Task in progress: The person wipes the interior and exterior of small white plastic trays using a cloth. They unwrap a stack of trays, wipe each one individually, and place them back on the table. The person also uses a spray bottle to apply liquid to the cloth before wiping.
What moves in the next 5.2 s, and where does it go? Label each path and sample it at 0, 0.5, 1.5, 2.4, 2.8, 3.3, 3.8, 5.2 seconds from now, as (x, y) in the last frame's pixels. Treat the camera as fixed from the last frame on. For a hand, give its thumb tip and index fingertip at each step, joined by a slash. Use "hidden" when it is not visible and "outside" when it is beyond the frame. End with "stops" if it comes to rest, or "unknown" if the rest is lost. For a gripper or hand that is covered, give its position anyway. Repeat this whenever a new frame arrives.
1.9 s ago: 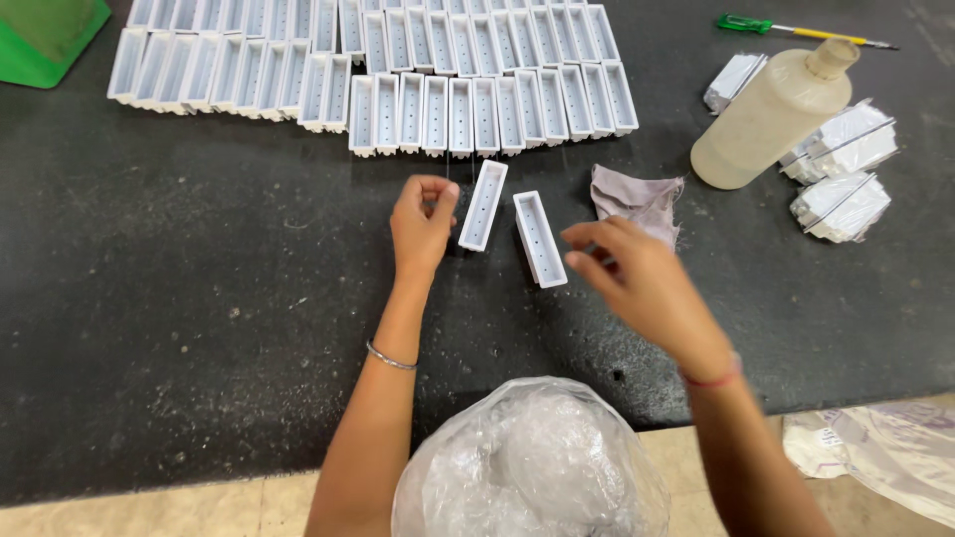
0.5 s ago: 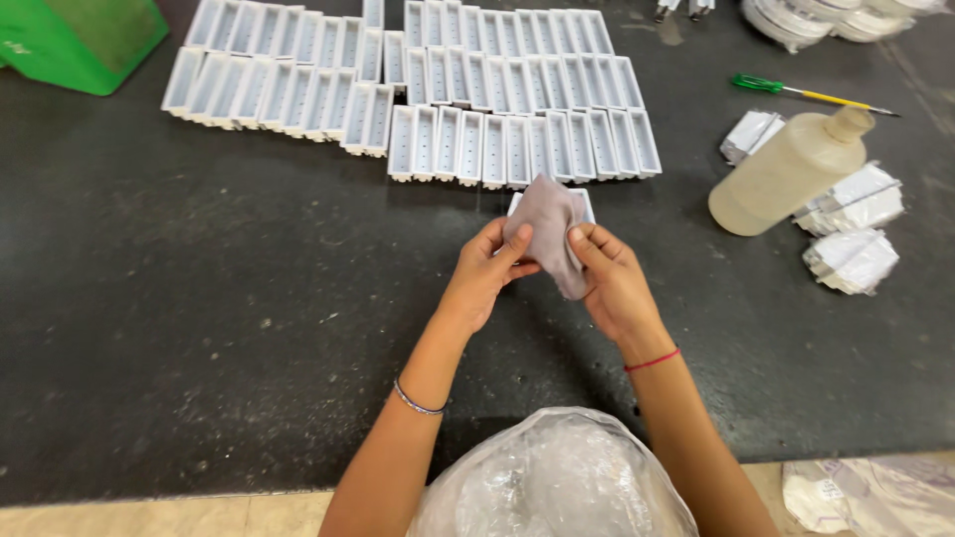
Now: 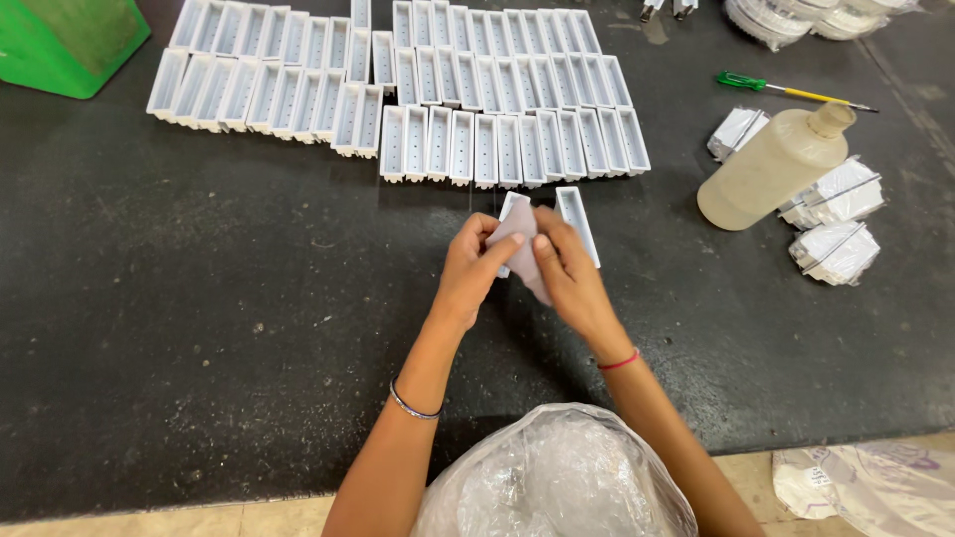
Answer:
pale mauve cloth: (519, 245) (531, 259) (818, 95) hidden hidden hidden (810, 71) (534, 204)
translucent plastic bottle: (771, 169) (771, 169) (777, 167) (777, 178) (910, 200) (835, 172) (768, 176) (768, 176)
small white plastic tray: (509, 224) (509, 224) (509, 224) (509, 224) (509, 224) (509, 224) (509, 224) (500, 260)
left hand: (515, 237)/(506, 235) (508, 238)/(512, 227) (475, 224)/(475, 215) (444, 216)/(447, 212) (442, 215)/(444, 212) (444, 219)/(442, 217) (515, 279)/(479, 227) (482, 222)/(498, 228)
right hand: (540, 238)/(533, 212) (543, 249)/(529, 219) (813, 108)/(822, 91) (815, 115)/(829, 103) (909, 242)/(905, 237) (905, 126)/(908, 122) (838, 74)/(804, 86) (538, 222)/(537, 189)

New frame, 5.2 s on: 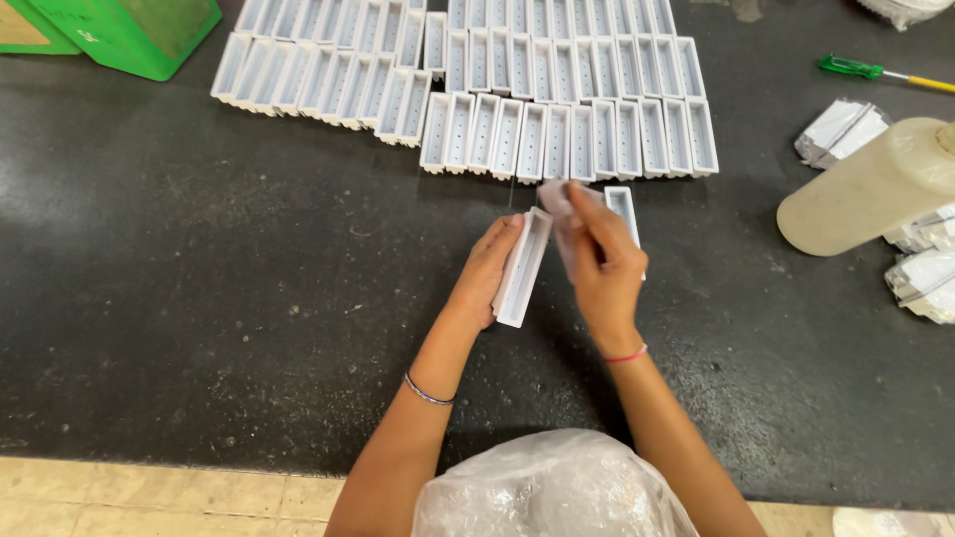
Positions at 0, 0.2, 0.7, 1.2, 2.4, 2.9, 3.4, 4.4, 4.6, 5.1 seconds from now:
pale mauve cloth: (560, 212) (535, 210) (467, 322) (539, 238) (521, 305) (541, 258) (522, 283) (537, 300) (526, 304) (526, 308)
small white plastic tray: (522, 267) (522, 278) (451, 233) (507, 265) (445, 236) (484, 241) (492, 244) (503, 256) (500, 253) (495, 252)
left hand: (514, 220)/(531, 226) (520, 226)/(531, 226) (434, 195)/(454, 199) (497, 209)/(516, 218) (434, 200)/(462, 186) (455, 193)/(484, 193) (459, 198)/(486, 204) (479, 200)/(505, 218) stops
right hand: (571, 227)/(572, 190) (549, 241)/(539, 213) (500, 316)/(476, 317) (549, 247)/(534, 219) (521, 289)/(506, 272) (549, 242)/(555, 228) (523, 259)/(526, 244) (525, 267)/(518, 257) (520, 263)/(515, 256) (517, 263)/(511, 261)

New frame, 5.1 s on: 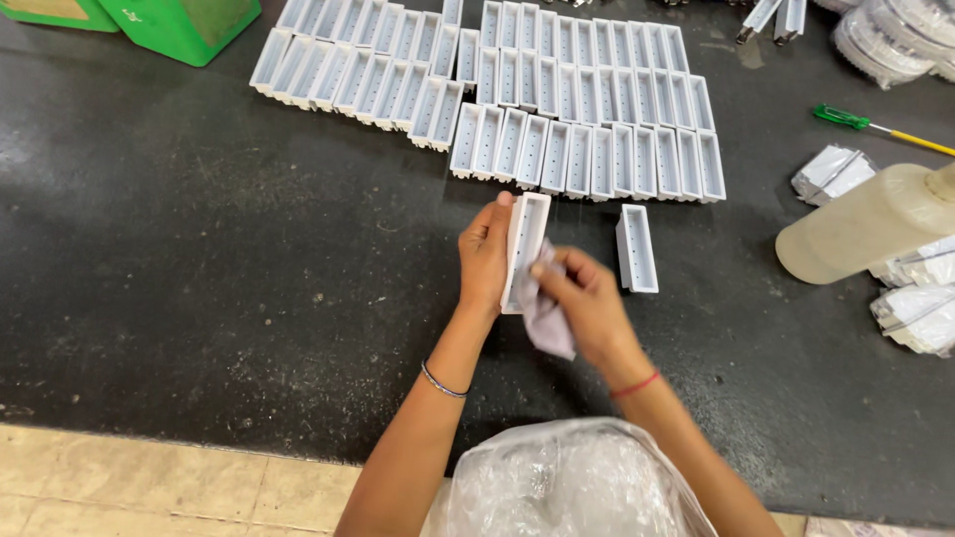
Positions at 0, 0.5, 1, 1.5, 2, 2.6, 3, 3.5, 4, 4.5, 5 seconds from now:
pale mauve cloth: (546, 310) (561, 291) (536, 347) (558, 278) (572, 260) (529, 344) (566, 293) (573, 261) (532, 244) (536, 327) (561, 286)
small white plastic tray: (525, 252) (530, 257) (505, 244) (485, 241) (529, 263) (487, 240) (491, 239) (537, 270) (523, 244) (495, 225) (488, 230)
left hand: (503, 199)/(526, 219) (511, 204)/(533, 219) (483, 198)/(507, 218) (475, 205)/(499, 203) (525, 213)/(538, 219) (466, 197)/(485, 200) (463, 200)/(493, 196) (541, 225)/(547, 216) (510, 210)/(524, 197) (461, 195)/(480, 179) (440, 201)/(478, 184)
right hand: (540, 266)/(534, 264) (556, 248)/(549, 246) (524, 311)/(517, 310) (561, 250)/(556, 243) (587, 242)/(592, 222) (527, 326)/(505, 309) (566, 273)/(557, 256) (583, 246)/(590, 219) (534, 251)/(539, 226) (541, 307)/(533, 287) (569, 265)/(570, 247)

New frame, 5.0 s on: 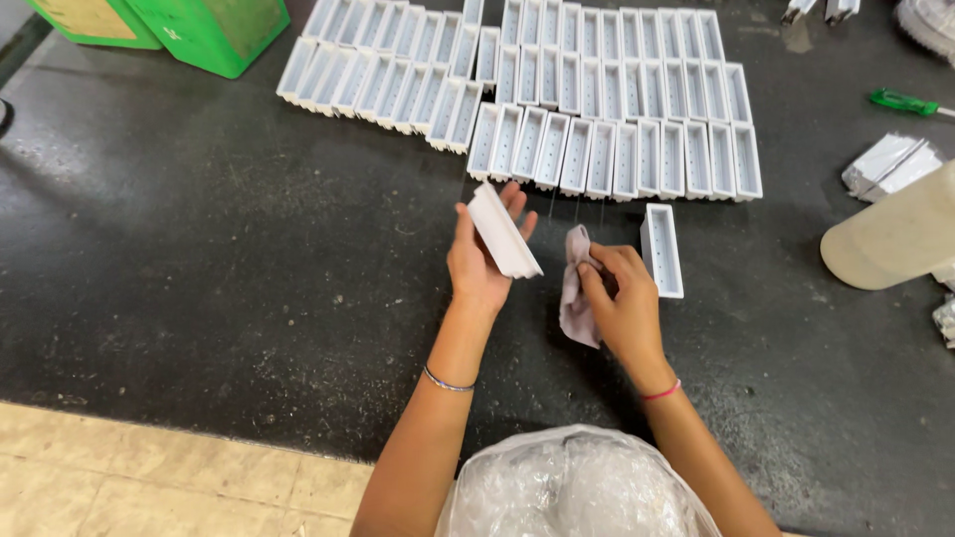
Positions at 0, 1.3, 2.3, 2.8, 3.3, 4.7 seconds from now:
pale mauve cloth: (577, 289) (551, 311) (536, 328) (648, 260) (593, 280) (598, 287)
small white plastic tray: (504, 231) (511, 247) (517, 254) (572, 295) (542, 274) (520, 278)
left hand: (455, 203)/(495, 185) (487, 212)/(505, 199) (506, 206)/(537, 189) (573, 237)/(603, 231) (520, 210)/(543, 227) (477, 210)/(515, 225)
right hand: (585, 268)/(587, 249) (553, 287)/(556, 268) (534, 300)/(537, 278) (660, 237)/(671, 220) (596, 257)/(599, 243) (597, 266)/(606, 250)

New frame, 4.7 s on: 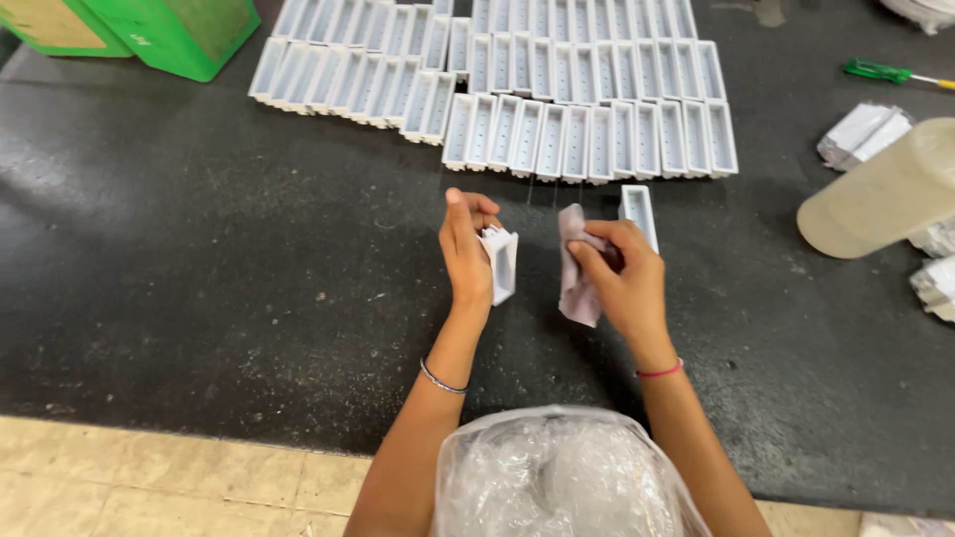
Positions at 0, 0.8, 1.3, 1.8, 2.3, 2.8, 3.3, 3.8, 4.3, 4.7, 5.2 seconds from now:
pale mauve cloth: (576, 268) (562, 280) (527, 309) (542, 308) (534, 306) (523, 306) (525, 306) (534, 302) (533, 304) (547, 291) (529, 309)
small white plastic tray: (500, 264) (533, 290) (484, 266) (480, 255) (450, 240) (471, 247) (467, 253) (477, 255) (477, 256) (469, 255) (464, 252)
left hand: (452, 199)/(492, 211) (504, 209)/(536, 246) (440, 204)/(475, 237) (427, 209)/(458, 223) (393, 215)/(424, 213) (399, 216)/(443, 222) (402, 224)/(440, 234) (414, 221)/(448, 232) (419, 216)/(456, 229) (419, 200)/(456, 216) (402, 207)/(449, 217)
right hand: (574, 248)/(582, 231) (558, 254)/(559, 238) (517, 283)/(526, 266) (527, 281)/(528, 279) (523, 284)/(524, 287) (522, 273)/(519, 278) (514, 284)/(522, 270) (522, 278)/(527, 270) (523, 278)/(528, 271) (542, 269)/(540, 272) (520, 288)/(519, 281)

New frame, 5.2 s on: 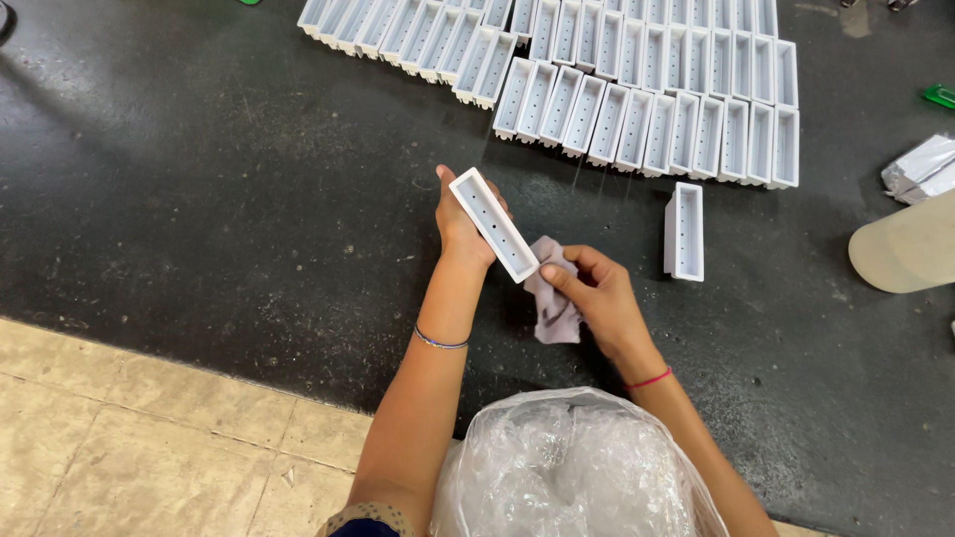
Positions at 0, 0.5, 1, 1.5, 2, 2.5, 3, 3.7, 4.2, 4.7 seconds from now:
pale mauve cloth: (554, 294) (562, 292) (563, 285) (579, 272) (625, 249) (653, 241) (791, 236) (657, 261) (587, 281) (619, 199)
small white plastic tray: (494, 225) (507, 226) (515, 218) (489, 229) (493, 231) (417, 118) (409, 116) stops
small white plastic tray: (685, 231) (685, 231) (685, 231) (685, 231) (685, 231) (685, 231) (685, 231) (654, 223) (585, 222) (583, 220)
left hand: (436, 168)/(483, 186) (445, 171)/(494, 178) (477, 149)/(498, 170) (487, 155)/(491, 185) (514, 244)/(481, 182) (433, 159)/(403, 119) (499, 158)/(484, 123) (636, 226)/(625, 231) (561, 176)/(586, 171) (565, 173)/(595, 166)
right hand: (548, 270)/(547, 264) (554, 264)/(545, 266) (558, 262)/(547, 264) (581, 252)/(571, 248) (637, 226)/(621, 221) (670, 219)/(657, 208) (814, 236)/(812, 226) (658, 237)/(659, 232) (583, 254)/(585, 245) (617, 172)/(614, 171)

